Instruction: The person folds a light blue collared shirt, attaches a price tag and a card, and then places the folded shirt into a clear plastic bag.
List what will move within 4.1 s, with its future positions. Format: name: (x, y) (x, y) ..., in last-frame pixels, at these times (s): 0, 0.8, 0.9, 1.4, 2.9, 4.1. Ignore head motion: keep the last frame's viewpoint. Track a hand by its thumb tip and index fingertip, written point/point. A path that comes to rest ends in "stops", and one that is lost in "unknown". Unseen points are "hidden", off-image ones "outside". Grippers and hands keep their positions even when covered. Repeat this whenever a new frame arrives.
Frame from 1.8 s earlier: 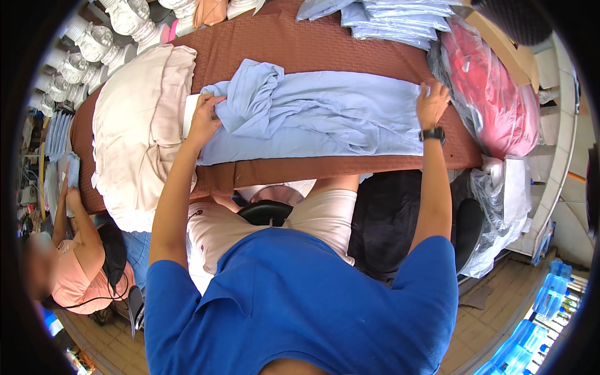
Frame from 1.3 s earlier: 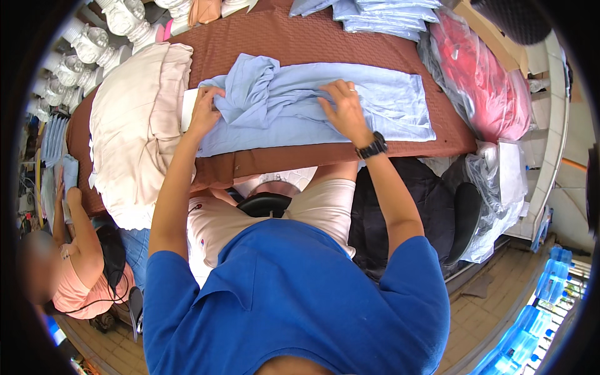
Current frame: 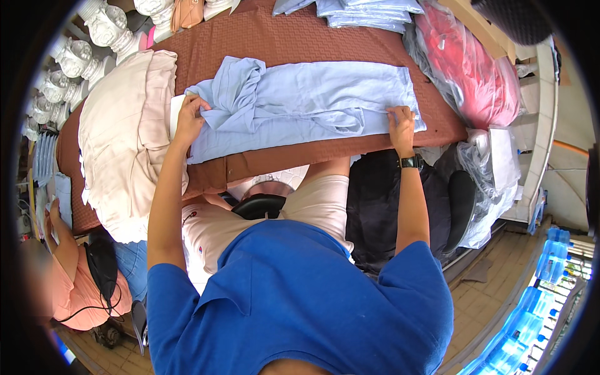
light blue collared shirt: (302, 105) (300, 105) (298, 104) (288, 108) stops
right hand: (392, 114)/(390, 109) (360, 114)/(368, 102) (367, 115)/(368, 103) (247, 65)/(257, 51) (334, 88)/(340, 85) (231, 120)/(231, 93)

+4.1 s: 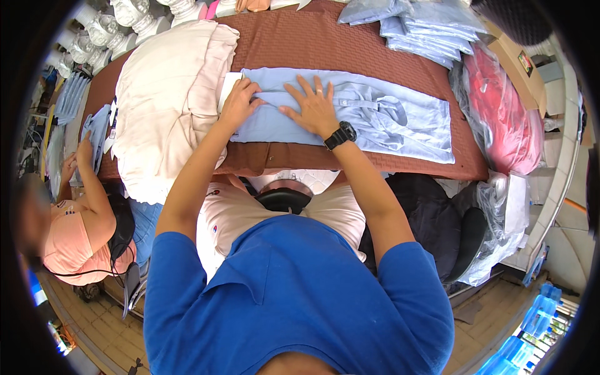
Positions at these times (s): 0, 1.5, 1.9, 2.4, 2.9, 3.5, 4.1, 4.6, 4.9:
left hand: (262, 100)/(260, 91) (300, 93)/(299, 66) (395, 149)/(412, 117) (403, 150)/(413, 122) (397, 149)/(405, 124) (412, 146)/(419, 124) (412, 94)/(401, 89) (410, 108)/(420, 93) (420, 99)/(420, 96)
right hand: (281, 109)/(287, 84) (352, 85)/(359, 67) (448, 127)/(460, 125) (439, 126)/(447, 129) (444, 126)/(451, 126) (440, 130)/(447, 134) (424, 116)/(428, 110) (436, 137)/(442, 140) (437, 131)/(442, 134)

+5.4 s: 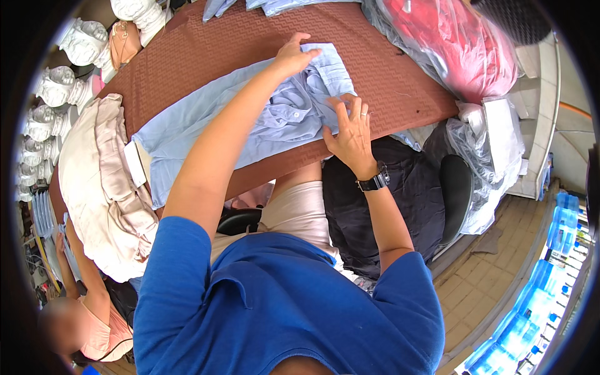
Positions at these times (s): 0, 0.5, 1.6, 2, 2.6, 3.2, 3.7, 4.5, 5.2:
light blue collared shirt: (253, 117) (240, 111) (260, 119) (260, 118) (257, 121) (264, 118) (255, 104) (282, 114) (288, 116)
left hand: (315, 51)/(307, 38) (317, 76)/(313, 61) (308, 56)/(306, 44) (307, 49)/(307, 44) (323, 40)/(307, 32) (322, 84)/(326, 75) (373, 73)/(378, 56) (354, 43)/(348, 32) (370, 49)/(375, 37)
right hand: (332, 125)/(332, 102) (334, 87)/(338, 79) (334, 128)/(335, 116) (338, 123)/(342, 98) (354, 116)/(356, 95) (377, 82)/(377, 77) (395, 82)/(398, 73) (393, 94)/(401, 108) (392, 101)/(407, 102)

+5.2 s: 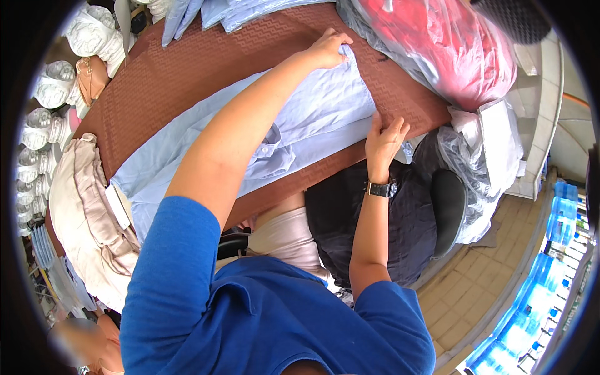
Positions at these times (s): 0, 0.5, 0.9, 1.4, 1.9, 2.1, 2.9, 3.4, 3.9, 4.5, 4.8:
light blue collared shirt: (262, 141) (260, 141) (258, 143) (235, 142) (213, 150) (220, 153) (216, 147) (222, 147) (209, 149) (211, 146) (204, 141)
left hand: (348, 55)/(353, 40) (342, 53)/(345, 48) (342, 51)/(346, 46) (312, 37)/(324, 37) (260, 66)/(256, 53) (277, 95)/(276, 73) (251, 59)/(240, 54) (264, 69)/(259, 54) (289, 105)/(270, 75) (292, 110)/(276, 95) (295, 73)/(309, 61)
right hand: (375, 114)/(392, 113) (366, 121)/(375, 119) (370, 119)/(383, 119) (360, 118)/(369, 118) (303, 138)/(303, 128) (315, 110)/(313, 94) (261, 124)/(273, 94) (265, 152)/(275, 123) (293, 113)/(298, 90) (302, 109)/(331, 108) (311, 134)/(333, 132)

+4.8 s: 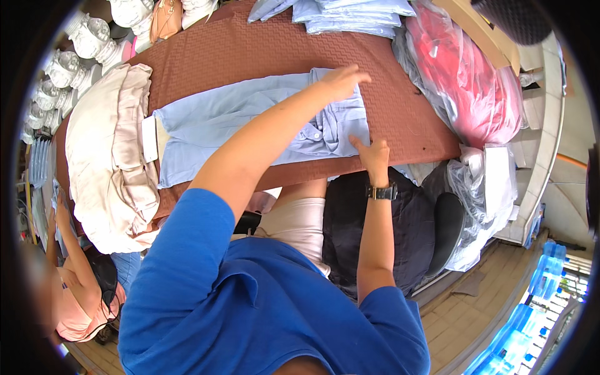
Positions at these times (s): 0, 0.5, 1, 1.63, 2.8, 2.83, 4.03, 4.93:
light blue collared shirt: (258, 112) (253, 113) (248, 131) (209, 129) (201, 135) (205, 132) stops
left hand: (353, 85)/(365, 79) (367, 87)/(356, 76) (313, 56)/(318, 46) (178, 120)/(178, 100) (167, 145)/(159, 139) (167, 144)/(161, 140) (169, 114)/(164, 118) (201, 94)/(196, 88)
right hand: (351, 137)/(367, 141) (360, 130)/(371, 140) (321, 107)/(333, 115) (184, 167)/(178, 156) (174, 119)/(173, 113) (172, 120)/(172, 114) (234, 106)/(239, 85) (218, 117)/(224, 95)

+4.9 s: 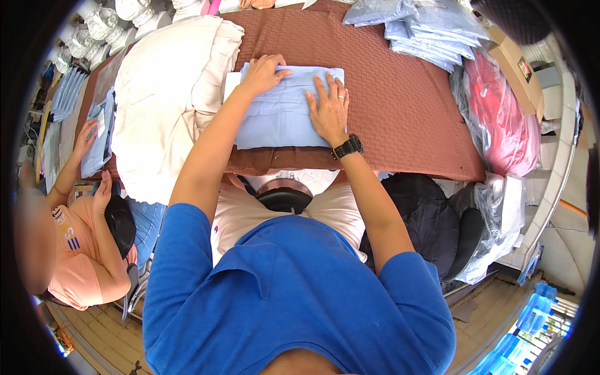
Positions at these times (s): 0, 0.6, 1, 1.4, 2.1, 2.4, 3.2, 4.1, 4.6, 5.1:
light blue collared shirt: (291, 107) (290, 105) (286, 107) (287, 107) (290, 94) (333, 24) (336, 89) stops
navy and white price tag: (232, 85) (232, 85) (232, 85) (232, 85) (233, 85) (269, 83) (365, 89) (355, 78) (356, 80) (353, 66)
left hand: (289, 70)/(283, 63) (271, 64)/(261, 64) (266, 64)/(259, 60) (246, 135)/(230, 137) (246, 117)/(241, 119) (286, 5)/outside (311, 107)/(316, 93) (330, 74)/(344, 61) (307, 113)/(306, 102) (303, 124)/(297, 120)
right hand: (307, 94)/(317, 77) (318, 91)/(322, 74) (296, 108)/(308, 82) (259, 77)/(264, 57) (262, 48)/(267, 42) (386, 2)/outside (364, 105)/(362, 93) (331, 81)/(358, 78) (339, 89)/(358, 75) (352, 78)/(360, 63)

